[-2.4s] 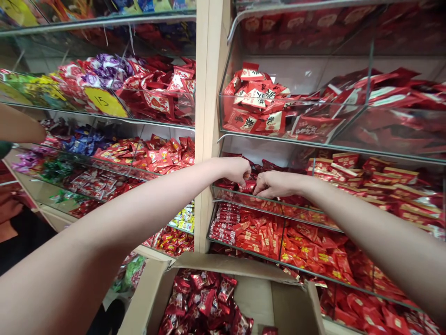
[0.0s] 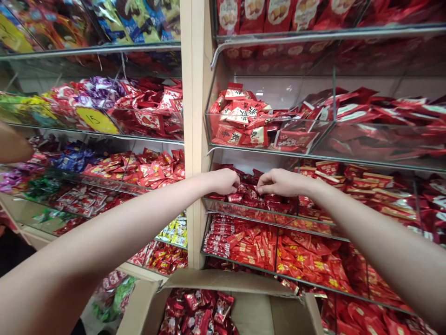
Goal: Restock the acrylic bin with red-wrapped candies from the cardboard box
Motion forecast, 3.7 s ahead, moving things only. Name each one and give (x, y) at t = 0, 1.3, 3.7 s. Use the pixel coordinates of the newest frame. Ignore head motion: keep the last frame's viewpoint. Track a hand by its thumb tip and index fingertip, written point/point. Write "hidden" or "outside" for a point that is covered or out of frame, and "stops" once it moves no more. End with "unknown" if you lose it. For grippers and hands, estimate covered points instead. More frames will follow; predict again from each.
left hand: (237, 192)/(240, 190) (240, 188)/(245, 188) (231, 331)/(234, 323)
right hand: (260, 192)/(260, 194) (270, 184)/(262, 186) (240, 310)/(244, 313)

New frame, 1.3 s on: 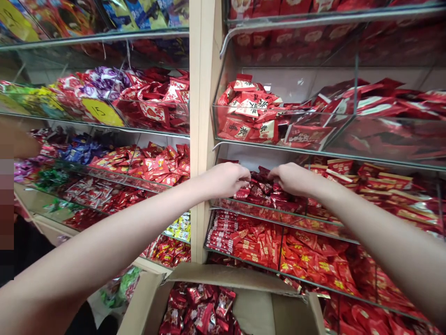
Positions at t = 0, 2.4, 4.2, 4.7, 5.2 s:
handful of red-wrapped candies: hidden (233, 297) hidden (243, 166) hidden
left hand: (245, 184)/(250, 184) (233, 326)/(236, 318) (229, 185)/(230, 187) (233, 166)/(231, 166) unknown
right hand: (277, 180)/(268, 182) (243, 307)/(247, 309) unknown

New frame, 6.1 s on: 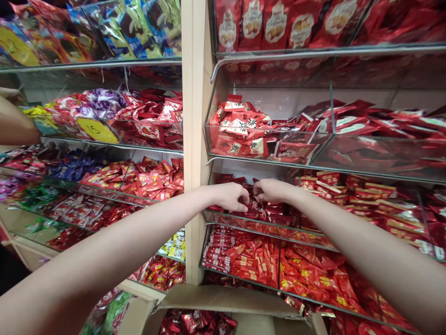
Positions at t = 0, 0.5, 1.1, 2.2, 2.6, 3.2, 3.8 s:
left hand: (246, 211)/(248, 206) (251, 211)/(249, 211) (246, 213)/(249, 204) (248, 211)/(250, 213) (256, 212)/(251, 203) (252, 200)/(250, 200) (256, 207)/(256, 195)
right hand: (259, 202)/(256, 199) (262, 221)/(260, 220) (269, 222)/(259, 226) (254, 210)/(252, 203) (259, 196)/(259, 193) (262, 206)/(264, 196) (256, 200)/(261, 198)

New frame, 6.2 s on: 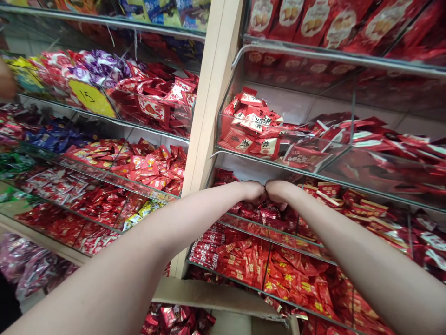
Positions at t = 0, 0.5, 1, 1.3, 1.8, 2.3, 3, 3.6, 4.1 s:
left hand: (258, 203)/(260, 206) (249, 202)/(255, 210) (248, 193)/(254, 194) (228, 195)/(229, 199) (231, 195)/(232, 194) (231, 202)/(231, 202) (241, 208)/(241, 206) (245, 213)/(247, 216) (236, 196)/(241, 196)

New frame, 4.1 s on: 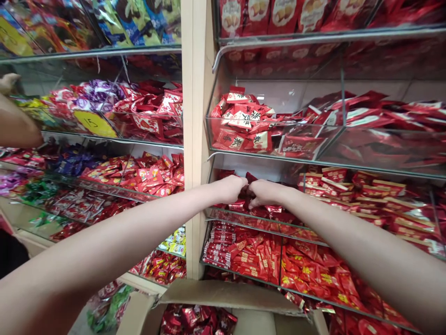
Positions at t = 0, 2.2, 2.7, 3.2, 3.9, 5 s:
handful of red-wrapped candies: hidden hidden hidden outside (229, 333) hidden
dark red wrapped candy: hidden hidden hidden hidden (237, 302) (257, 172)
right hand: (250, 208)/(250, 201) (250, 186)/(248, 179) unknown

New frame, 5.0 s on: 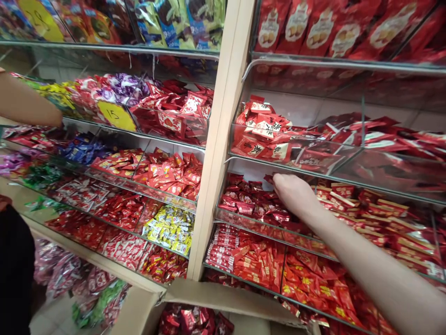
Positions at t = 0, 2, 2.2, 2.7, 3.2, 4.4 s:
right hand: (277, 184)/(276, 185) (266, 206)/(253, 192) (261, 203)/(254, 193) (253, 186)/(255, 185) (256, 191)/(255, 191) (319, 204)/(316, 204)

